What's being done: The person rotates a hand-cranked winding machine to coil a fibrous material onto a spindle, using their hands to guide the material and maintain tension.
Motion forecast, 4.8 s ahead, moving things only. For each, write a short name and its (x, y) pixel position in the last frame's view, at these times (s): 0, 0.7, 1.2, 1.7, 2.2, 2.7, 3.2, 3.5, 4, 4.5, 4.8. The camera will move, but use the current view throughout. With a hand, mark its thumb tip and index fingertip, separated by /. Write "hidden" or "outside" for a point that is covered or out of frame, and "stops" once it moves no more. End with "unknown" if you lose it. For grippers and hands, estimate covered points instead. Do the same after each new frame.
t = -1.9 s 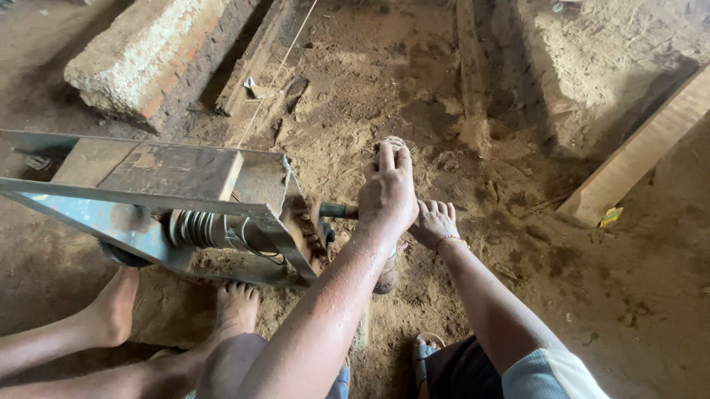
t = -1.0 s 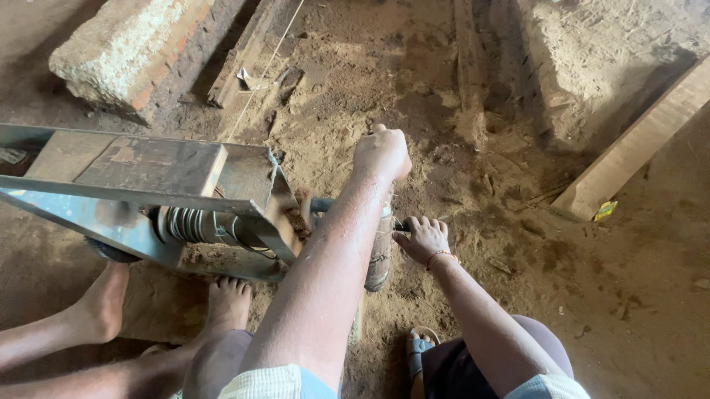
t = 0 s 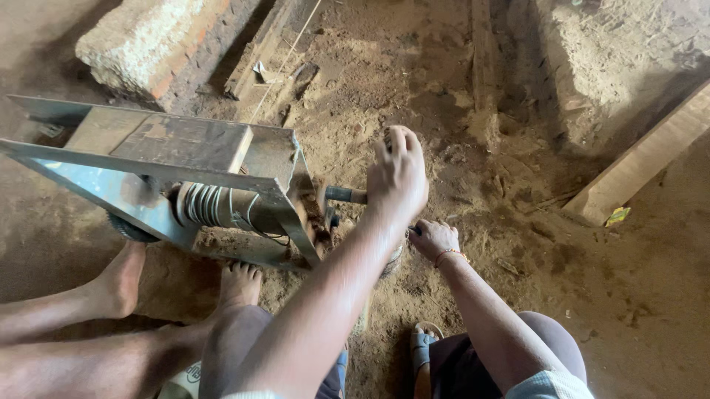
left hand: (408, 174)/(400, 141) (411, 192)/(407, 178) (422, 176)/(408, 161) (419, 168)/(408, 148) (417, 159)/(409, 145) (415, 151)/(408, 146) (411, 144)/(409, 142) (405, 203)/(409, 156) (397, 171)/(406, 150) (407, 158)/(408, 145) (410, 153)/(405, 142)
right hand: (409, 232)/(418, 234) (405, 241)/(414, 240) (408, 253)/(416, 250) (408, 267)/(421, 262) (404, 278)/(421, 270) (401, 287)/(423, 279) (401, 288)/(420, 278) (398, 287)/(417, 280) (404, 286)/(420, 276) (417, 286)/(422, 266) (439, 280)/(426, 251)

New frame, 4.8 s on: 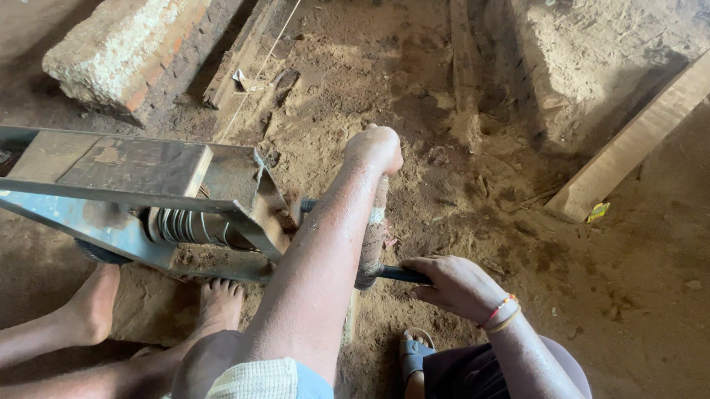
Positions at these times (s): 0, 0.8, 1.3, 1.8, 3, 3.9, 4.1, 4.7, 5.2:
left hand: (386, 163)/(381, 153) (391, 161)/(387, 159) (387, 131)/(371, 117) (366, 304)/(344, 250) (369, 293)/(364, 262) (360, 274)/(360, 260) (361, 273)/(360, 261) (373, 291)/(374, 264) (366, 282)/(366, 260)
right hand: (416, 293)/(403, 264) (414, 277)/(420, 251) (423, 249)/(428, 243) (431, 230)/(434, 224) (443, 161)/(445, 166) (433, 132)/(437, 145) (434, 127)/(439, 139) (438, 115)/(443, 128) (438, 113)/(444, 124)

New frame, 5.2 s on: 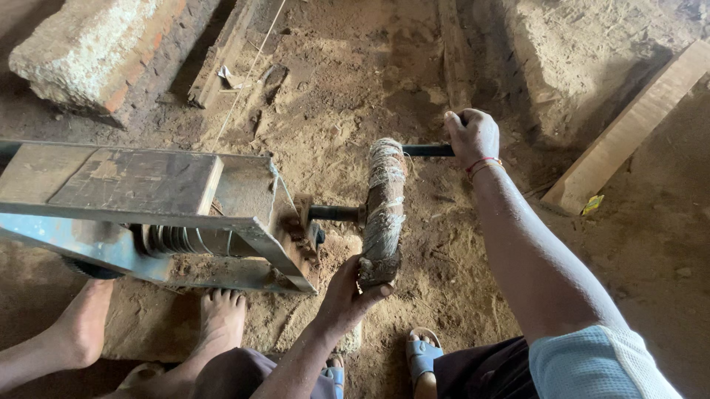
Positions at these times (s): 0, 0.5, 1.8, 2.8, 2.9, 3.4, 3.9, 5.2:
left hand: (390, 291)/(381, 266) (392, 289)/(387, 270) (395, 300)/(375, 254) (402, 280)/(368, 236) (401, 281)/(368, 236) (379, 279)/(380, 241) (379, 260)/(385, 244) (390, 193)/(385, 135)
right hand: (448, 113)/(452, 124) (445, 111)/(449, 126) (407, 155)/(423, 150) (401, 163)/(417, 169) (401, 163)/(417, 170) (402, 162)/(419, 171) (407, 180)/(416, 181) (399, 197)/(408, 188)

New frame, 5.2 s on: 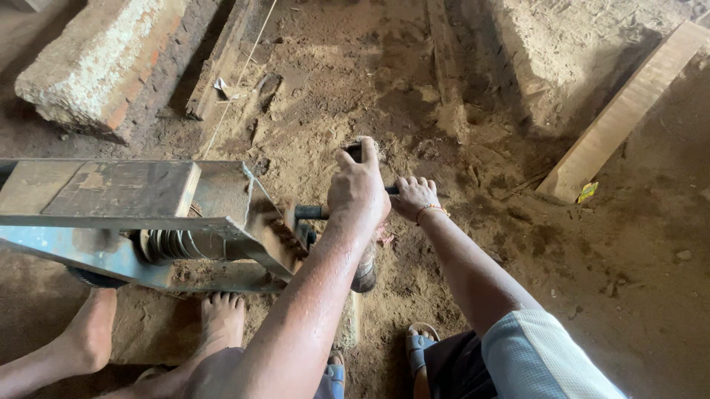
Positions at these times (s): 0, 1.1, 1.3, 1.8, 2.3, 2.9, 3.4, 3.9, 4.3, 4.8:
cloth-wrapped crank wheel with handle: (362, 215) (366, 218) (366, 218) (362, 216) (360, 215) (366, 216) (366, 218) (352, 215) (354, 213) (348, 220)
left hand: (367, 192)/(359, 136) (377, 169)/(363, 140) (375, 165)/(367, 151) (376, 157)/(361, 141) (369, 211)/(361, 157) (371, 187)/(360, 145) (374, 172)/(362, 151) (362, 165)/(354, 148) (371, 161)/(360, 155) (370, 164)/(360, 153)
right hand: (387, 196)/(397, 186) (386, 222)/(398, 213) (387, 225)/(398, 217) (386, 226)/(396, 220) (383, 229)/(394, 221) (385, 250)/(396, 241) (383, 268)/(397, 258) (371, 280)/(385, 262) (371, 286)/(385, 270) (367, 299)/(384, 283)

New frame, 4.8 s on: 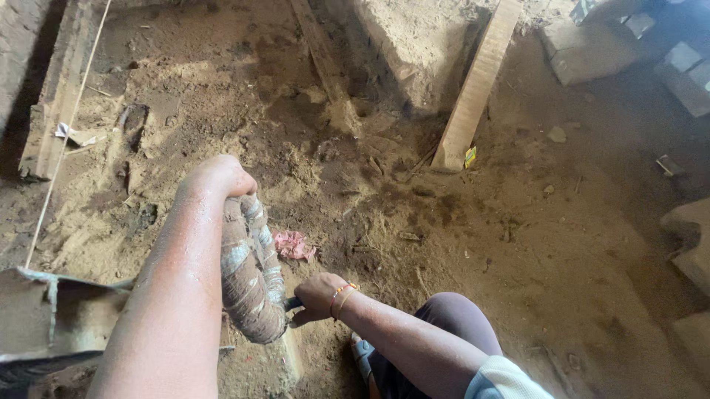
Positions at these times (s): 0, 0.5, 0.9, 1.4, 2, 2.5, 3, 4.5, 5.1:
cloth-wrapped crank wheel with handle: (246, 257) (255, 253) (251, 254) (261, 255) (264, 250) (267, 248) (269, 245) (235, 265) (254, 258)
left hand: (249, 194)/(238, 184) (264, 232)/(227, 195) (244, 201)/(225, 184) (248, 206)/(229, 175) (252, 191)/(246, 182) (254, 185)/(253, 185) (256, 184)/(252, 186) (264, 333)/(247, 290) (307, 329)/(273, 281)
right hand: (292, 330)/(309, 305) (294, 317)/(305, 296) (294, 323)/(309, 300) (306, 332)/(318, 307) (307, 339)/(321, 313) (309, 340)/(322, 317) (252, 324)/(265, 235) (228, 291)/(237, 213) (223, 276)/(233, 204)

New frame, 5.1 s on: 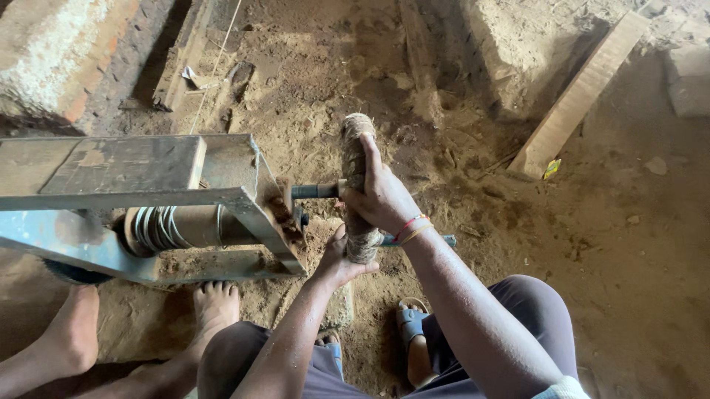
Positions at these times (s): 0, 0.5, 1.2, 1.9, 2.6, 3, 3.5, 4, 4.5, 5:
left hand: (380, 269)/(355, 223) (382, 269)/(373, 237) (381, 253)/(371, 233) (383, 238)/(371, 219) (377, 224)/(357, 205) (380, 263)/(357, 213) (376, 251)/(366, 233) (369, 248)/(363, 235) (370, 245)/(362, 228) (366, 247)/(359, 214)
right hand: (344, 191)/(368, 131) (346, 173)/(365, 118) (344, 144)/(360, 111) (348, 123)/(369, 111) (377, 149)/(397, 155) (378, 136)/(396, 141) (378, 123)/(398, 132) (375, 112)/(394, 123) (374, 106)/(392, 114) (373, 102)/(389, 111)

